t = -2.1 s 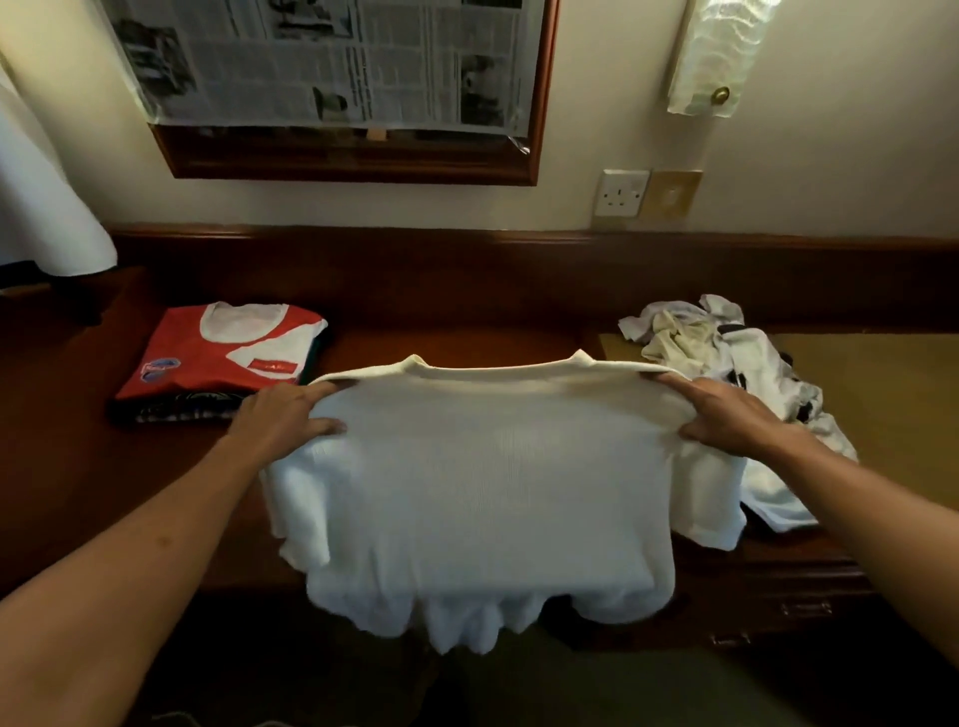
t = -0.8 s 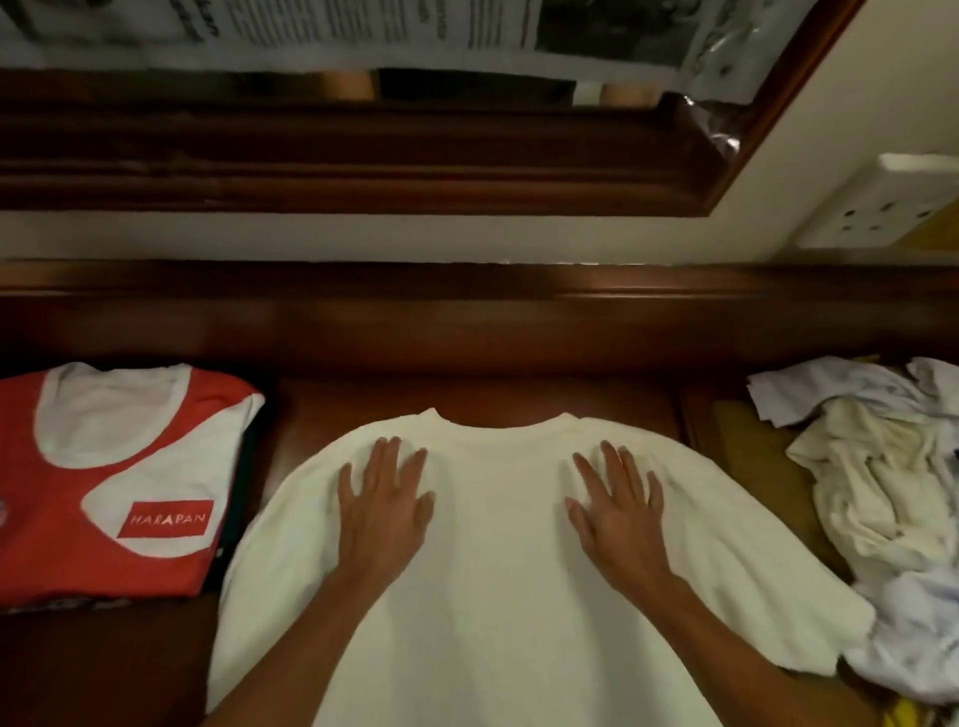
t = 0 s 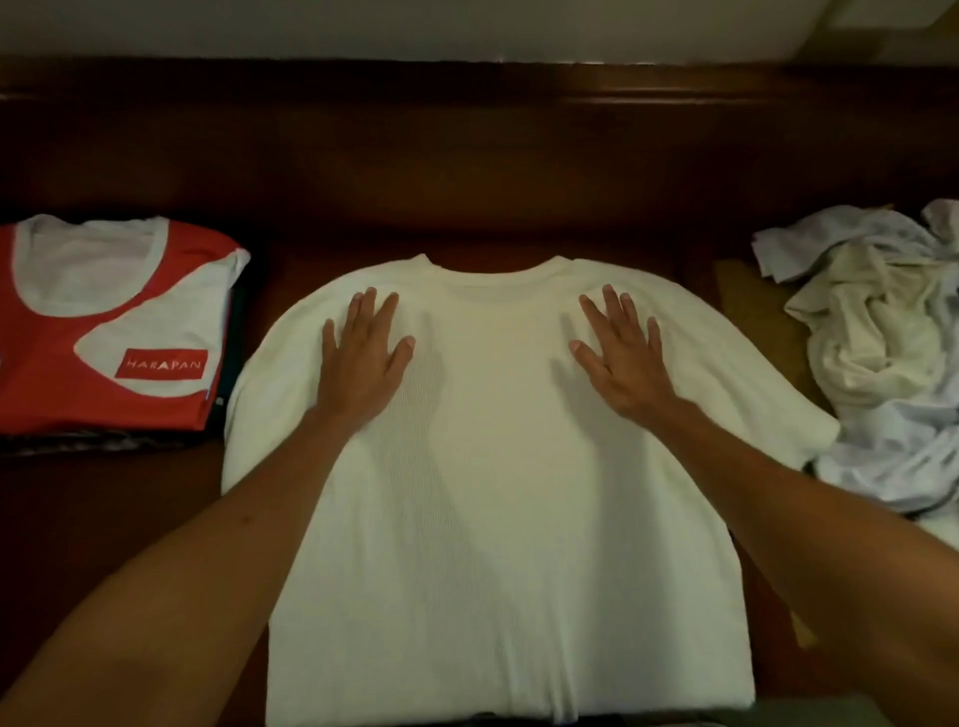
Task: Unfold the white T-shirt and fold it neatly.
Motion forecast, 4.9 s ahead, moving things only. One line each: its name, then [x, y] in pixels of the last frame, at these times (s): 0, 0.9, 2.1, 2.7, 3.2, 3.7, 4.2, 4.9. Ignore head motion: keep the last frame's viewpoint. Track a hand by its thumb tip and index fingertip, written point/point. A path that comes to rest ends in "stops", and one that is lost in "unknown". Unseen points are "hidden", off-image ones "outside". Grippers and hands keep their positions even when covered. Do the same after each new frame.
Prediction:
white T-shirt: [502, 487] [478, 422] [478, 422] [488, 386] [496, 386] [453, 412] [455, 439] [460, 463]
pile of crumpled light clothes: [892, 352] [892, 352] [944, 321] [930, 326] stops
left hand: [409, 335]/[390, 297] [572, 524]/[562, 479] outside [874, 357]/[846, 359] [851, 323]/[878, 310] [715, 347]/[701, 338] [746, 406]/[711, 388] [654, 452]/[625, 404]
right hand: [577, 341]/[586, 299] [731, 566]/[729, 516] [956, 406]/outside [828, 420]/[840, 426] [838, 416]/[849, 418] [793, 369]/[778, 355] [791, 444]/[781, 414] [767, 457]/[736, 424]

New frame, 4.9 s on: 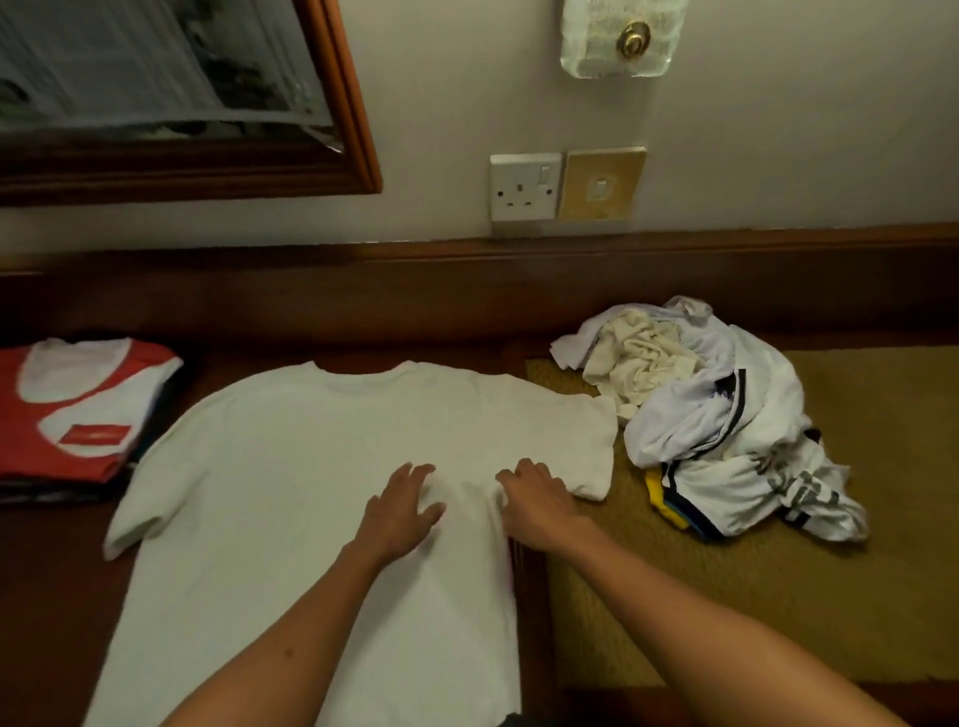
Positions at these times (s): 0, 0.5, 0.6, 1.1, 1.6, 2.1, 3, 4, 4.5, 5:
white T-shirt: [345, 540] [368, 543] [380, 537] [382, 505] [341, 487] [341, 474] [315, 465] [362, 511] [364, 530] [364, 530]
left hand: [440, 503]/[429, 466] [102, 555]/[113, 540] [86, 545]/[91, 531] [147, 505]/[142, 500] [49, 407]/[56, 396] [45, 398]/[37, 381] [35, 474]/[20, 475] [213, 441]/[209, 405] [259, 406]/[265, 374] [144, 645]/[148, 595]
right hand: [514, 501]/[504, 478] [284, 531]/[281, 501] [248, 528]/[248, 499] [177, 490]/[188, 465] [174, 458]/[185, 433] [135, 414]/[145, 393] [92, 401]/[86, 401] [276, 402]/[285, 376] [381, 404]/[402, 377] [435, 659]/[473, 628]

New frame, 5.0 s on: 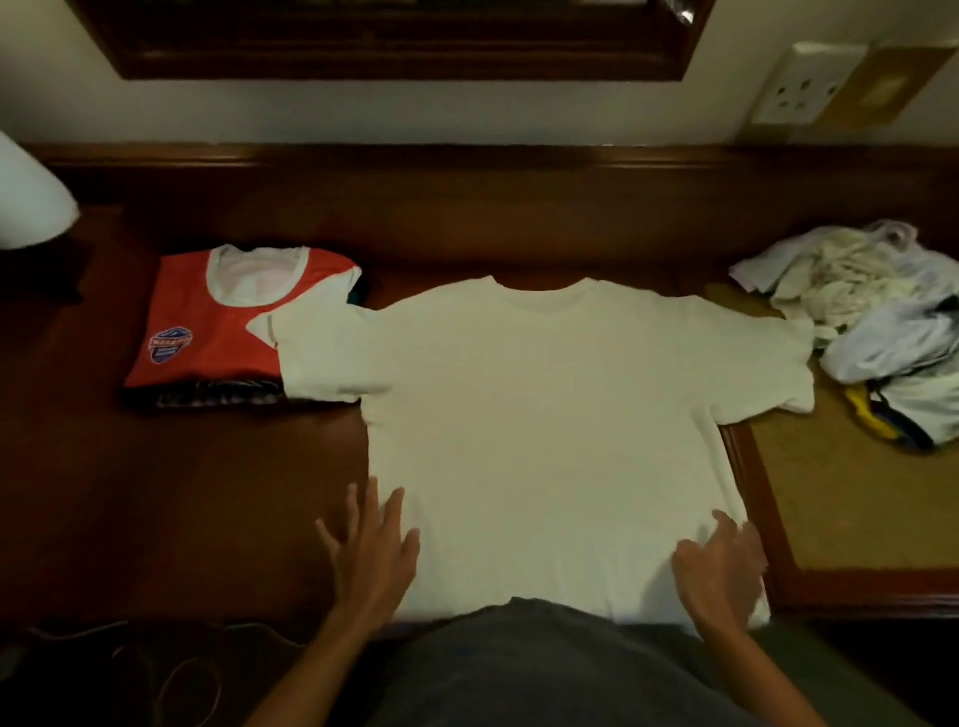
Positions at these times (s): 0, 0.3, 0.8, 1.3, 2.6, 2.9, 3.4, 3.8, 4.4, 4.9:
white T-shirt: [547, 442] [540, 443] [538, 450] [534, 449] [540, 453] [552, 459] [528, 443] [527, 437] [566, 449] [594, 451]
left hand: [416, 527]/[400, 485] [442, 599]/[407, 541] [433, 611]/[406, 536] [434, 610]/[405, 534] [411, 548]/[405, 518] [379, 440]/[397, 424] [355, 403]/[374, 404] [362, 388]/[372, 395] [478, 351]/[477, 353] [538, 416]/[561, 400]
right hand: [682, 545]/[711, 521] [739, 581]/[754, 581] [764, 586]/[775, 578] [757, 573]/[764, 583] [722, 580]/[743, 556] [533, 589]/[544, 565] [361, 631]/[374, 635] [389, 664]/[388, 659] [512, 662]/[509, 680] [593, 650]/[592, 655]

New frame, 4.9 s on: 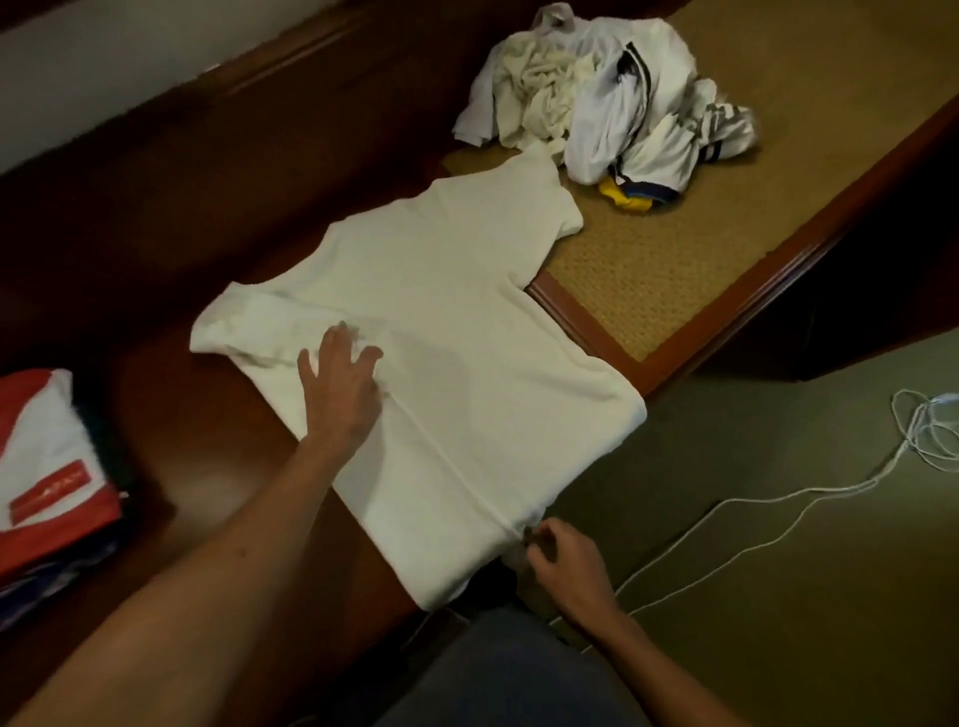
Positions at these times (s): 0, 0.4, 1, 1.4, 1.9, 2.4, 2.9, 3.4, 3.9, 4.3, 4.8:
white T-shirt: [450, 375] [439, 375] [436, 402] [443, 405] [432, 390] [418, 335] [417, 327] [416, 336] [410, 328] [393, 327] [410, 339]
left hand: [358, 390]/[368, 361] [401, 573]/[396, 602] [410, 584]/[396, 591] [410, 594]/[387, 570] [314, 484]/[305, 475] [254, 318]/[247, 329] [219, 296]/[214, 278] [220, 304]/[224, 293] [350, 230]/[334, 263] [239, 293]/[238, 283] [293, 275]/[285, 269]
right hand: [529, 545]/[531, 550] [488, 518]/[503, 519] [496, 539]/[504, 529] [499, 524]/[509, 522] [408, 419]/[407, 398] [330, 332]/[330, 333] [376, 289]/[379, 298] [406, 302]/[391, 295] [352, 334]/[321, 310] [304, 376]/[289, 367] [355, 357]/[351, 352]

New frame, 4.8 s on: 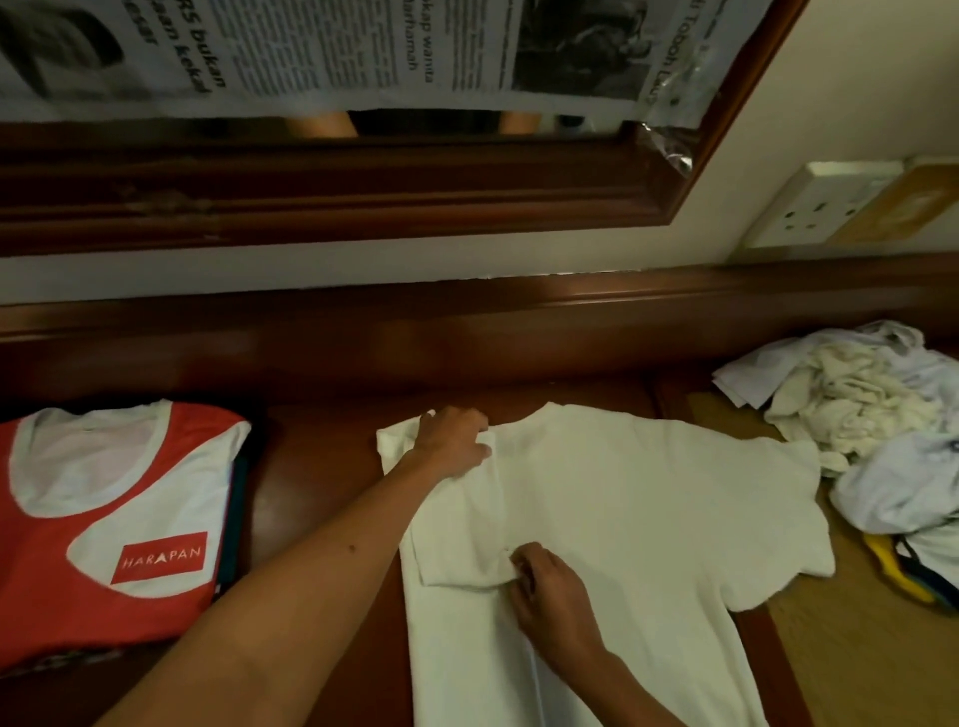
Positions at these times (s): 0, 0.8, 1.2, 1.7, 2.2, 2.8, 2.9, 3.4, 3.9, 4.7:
white T-shirt: [577, 592] [574, 594] [584, 635] [589, 669] [586, 707] [577, 657] [569, 656] [637, 656] [579, 680] [526, 703]
left hand: [492, 441]/[484, 424] [462, 512]/[449, 460] [406, 591]/[396, 547] outside outside outside outside/[610, 711] [771, 585]/[731, 549] [622, 580]/[622, 544] outside
right hand: [514, 587]/[510, 571] [487, 577]/[498, 533] [536, 669]/[546, 597] outside outside outside outside outside outside outside

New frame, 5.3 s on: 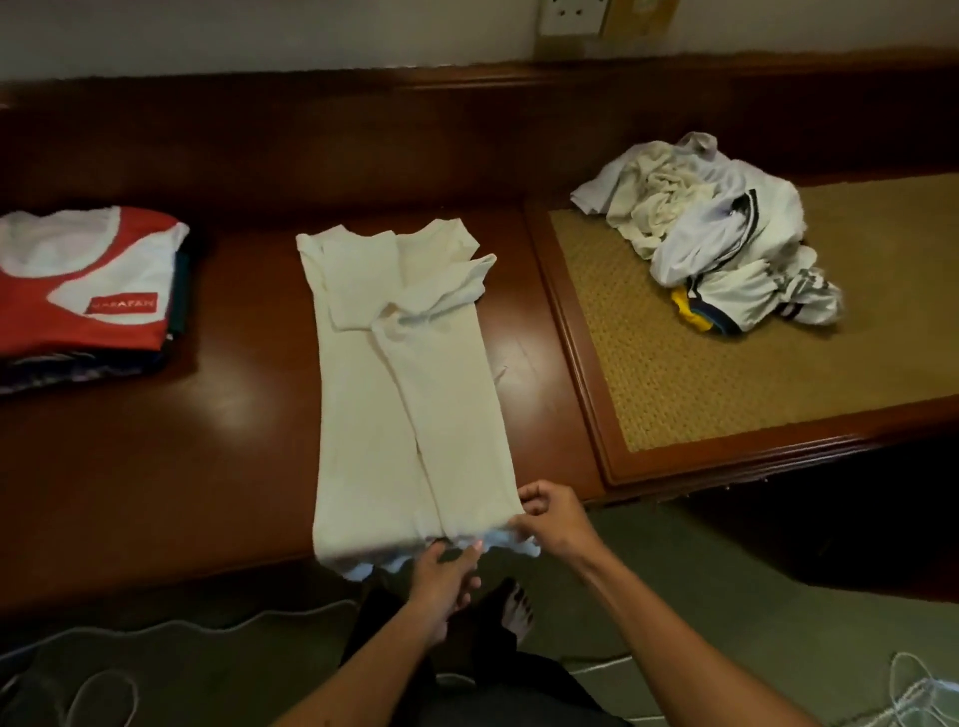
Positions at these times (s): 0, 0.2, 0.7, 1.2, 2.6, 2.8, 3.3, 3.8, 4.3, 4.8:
white T-shirt: [408, 393] [411, 393] [409, 401] [406, 388] [399, 337] [395, 334] [389, 320] [397, 334] stops
left hand: [482, 546]/[469, 545] [484, 543]/[480, 544] [441, 539]/[430, 564] [403, 452]/[401, 454] [333, 264]/[322, 262] [313, 267]/[300, 266] [357, 237]/[344, 223] [395, 249]/[397, 232] [394, 237]/[390, 234] [427, 308]/[415, 271]
right hand: [509, 525]/[513, 507] [515, 524]/[521, 510] [499, 521]/[519, 519] [487, 426]/[498, 431] [447, 244]/[440, 241] [425, 219]/[426, 211] [411, 223]/[399, 243] [442, 278]/[442, 248] [439, 266]/[459, 229] [440, 258]/[450, 229]

